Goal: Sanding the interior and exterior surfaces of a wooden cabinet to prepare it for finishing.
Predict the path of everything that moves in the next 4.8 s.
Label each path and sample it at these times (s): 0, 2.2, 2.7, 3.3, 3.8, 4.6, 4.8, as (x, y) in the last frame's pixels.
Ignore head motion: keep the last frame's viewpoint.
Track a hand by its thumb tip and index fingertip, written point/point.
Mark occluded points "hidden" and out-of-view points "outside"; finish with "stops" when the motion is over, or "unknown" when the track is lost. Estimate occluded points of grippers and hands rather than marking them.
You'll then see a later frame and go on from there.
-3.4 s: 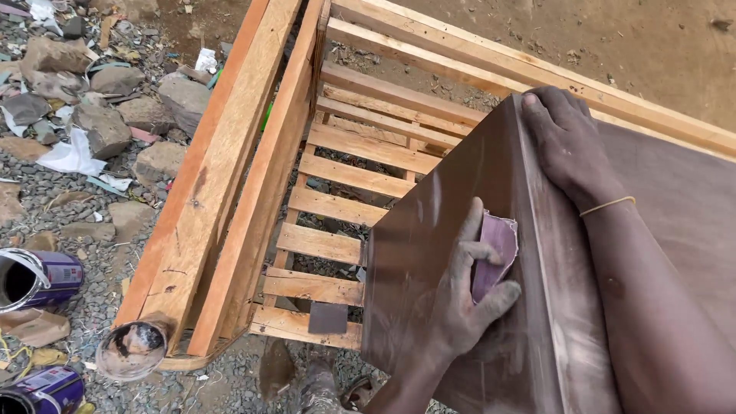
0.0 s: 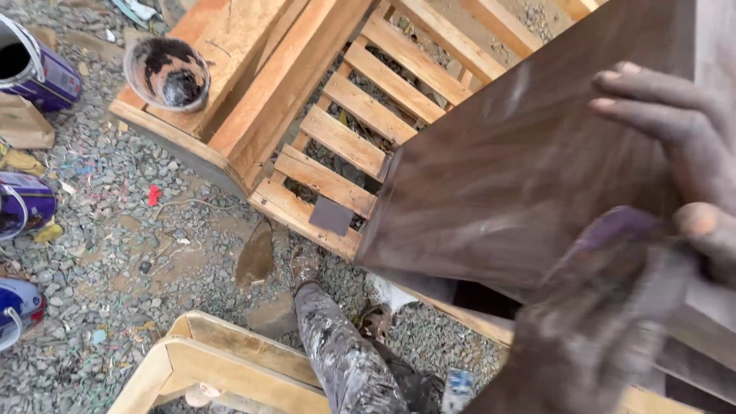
purple sandpaper sheet: (609, 239) (369, 196) (408, 127) (437, 199) (360, 251) (640, 311) (496, 313)
left hand: (605, 305)/(607, 240) (382, 195)/(378, 184) (429, 128)/(430, 112) (439, 218)/(436, 191) (396, 271)/(385, 229) (704, 362)/(703, 272) (555, 314)/(541, 252)
right hand: (706, 198)/(601, 111) (463, 146)/(444, 114) (500, 109)/(528, 93) (507, 187)/(475, 151) unknown

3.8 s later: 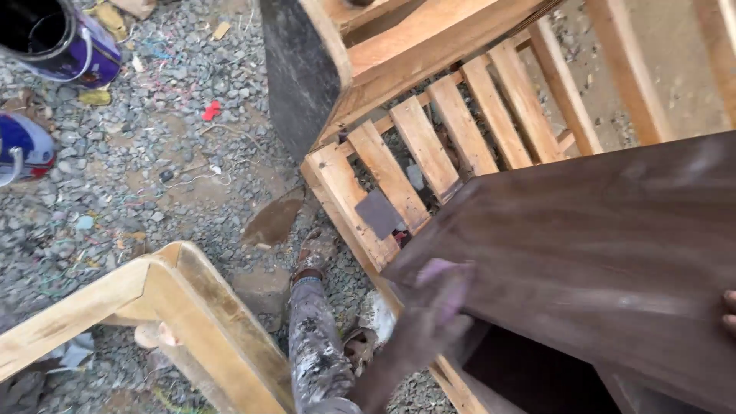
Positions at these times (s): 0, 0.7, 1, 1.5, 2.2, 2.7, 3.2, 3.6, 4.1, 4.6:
purple sandpaper sheet: (444, 283) outside outside outside outside outside outside hidden outside outside
left hand: (486, 328)/(486, 272) outside outside outside outside outside outside unknown

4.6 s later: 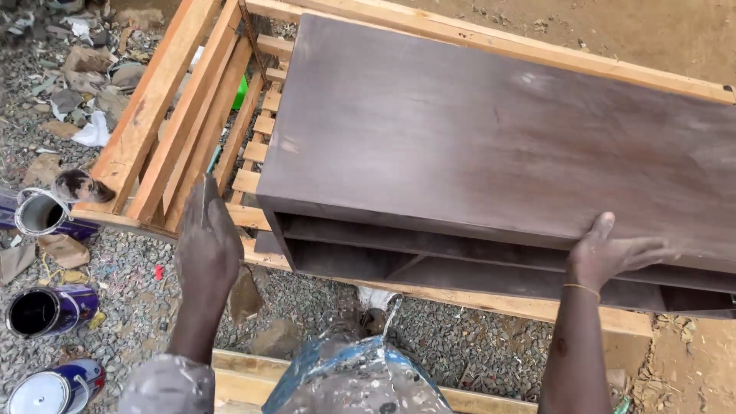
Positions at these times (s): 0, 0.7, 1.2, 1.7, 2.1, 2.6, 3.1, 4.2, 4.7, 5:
purple sandpaper sheet: (206, 201) (307, 251) (383, 270) (557, 225) (295, 112) (344, 44) (328, 26) (457, 192) (519, 218) (479, 214)
left hand: (218, 204)/(212, 193) (284, 247)/(294, 226) (368, 285)/(367, 261) (582, 248)/(582, 205) (355, 120)/(324, 95) (380, 57)/(367, 38) (374, 38)/(363, 29) (478, 214)/(474, 178) (543, 241)/(531, 203) (476, 237)/(439, 231)
right hand: (610, 221)/(657, 254) (557, 235)/(536, 249) (712, 250)/(681, 259) (651, 259)/(611, 265) (668, 239)/(644, 214) (539, 120)/(553, 95) (522, 78)/(532, 65) (538, 131)/(537, 100) (648, 210)/(647, 176) (623, 281)/(581, 230)

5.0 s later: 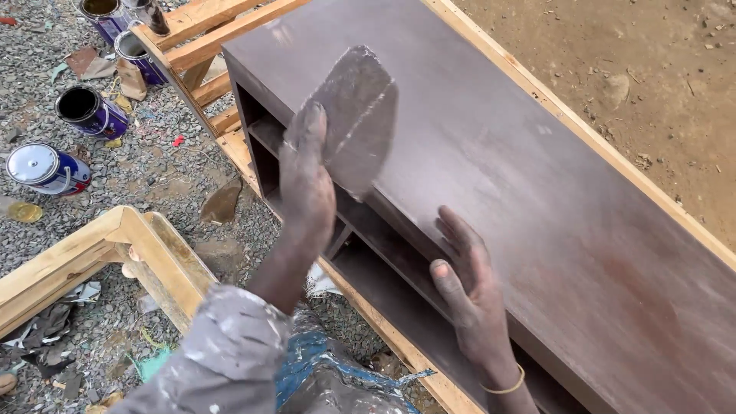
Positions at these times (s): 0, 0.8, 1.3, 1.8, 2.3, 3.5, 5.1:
purple sandpaper sheet: (354, 121) (437, 152) (413, 112) (430, 130) (407, 119) (360, 69) outside
left hand: (322, 116)/(319, 123) (315, 113)/(307, 94) (357, 119)/(335, 90) (357, 117)/(338, 91) (354, 120)/(337, 96) (339, 115)/(323, 91) unknown
right hand: (438, 262)/(448, 212) (430, 187)/(417, 157) (391, 147)/(377, 122) (410, 161)/(390, 132) (393, 150)/(376, 122) (337, 102)/(323, 68) outside

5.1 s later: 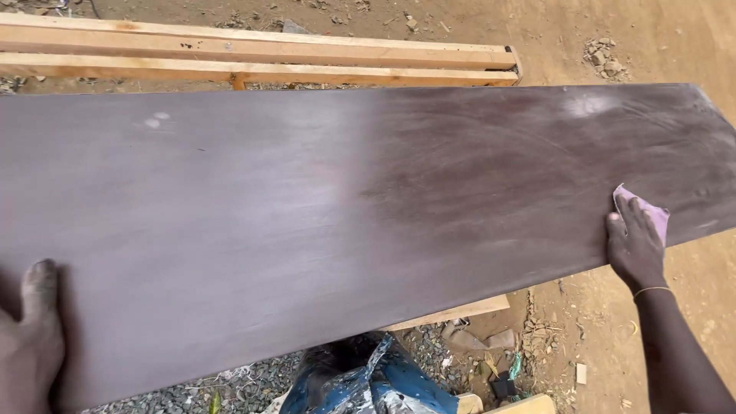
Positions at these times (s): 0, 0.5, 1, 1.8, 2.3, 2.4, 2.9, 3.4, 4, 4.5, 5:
purple sandpaper sheet: (642, 214) (376, 290) (403, 181) (400, 100) (499, 111) (461, 137) (532, 246) (685, 220) outside outside outside
right hand: (603, 221)/(597, 208) (392, 306)/(378, 292) (479, 223)/(492, 187) (496, 215)/(502, 195) (516, 201)/(548, 182) (564, 205)/(601, 198) (701, 208)/(679, 221) (725, 248)/(672, 219) outside outside/(717, 213) outside

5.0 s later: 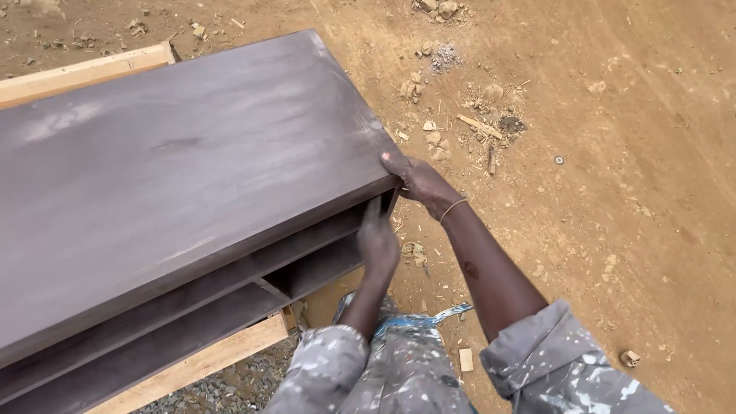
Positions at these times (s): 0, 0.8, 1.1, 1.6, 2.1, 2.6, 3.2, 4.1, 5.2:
purple sandpaper sheet: (375, 212) (357, 227) (388, 220) (357, 213) (329, 189) (276, 77) (247, 28) (84, 94) (353, 103)
left hand: (377, 219)/(371, 196) (325, 227)/(320, 214) (347, 221)/(337, 209) (355, 213)/(339, 213) (370, 178)/(326, 184) (303, 68)/(255, 61) (261, 14)/(216, 24) (85, 39)/(41, 78) (330, 69)/(323, 101)
right hand: (382, 155)/(379, 167) (347, 166)/(326, 118) (367, 173)/(339, 122) (431, 163)/(392, 124) (337, 93)/(305, 62) (271, 28)/(259, 19) outside/(234, 1) (263, 17)/(226, 13) (307, 45)/(276, 71)

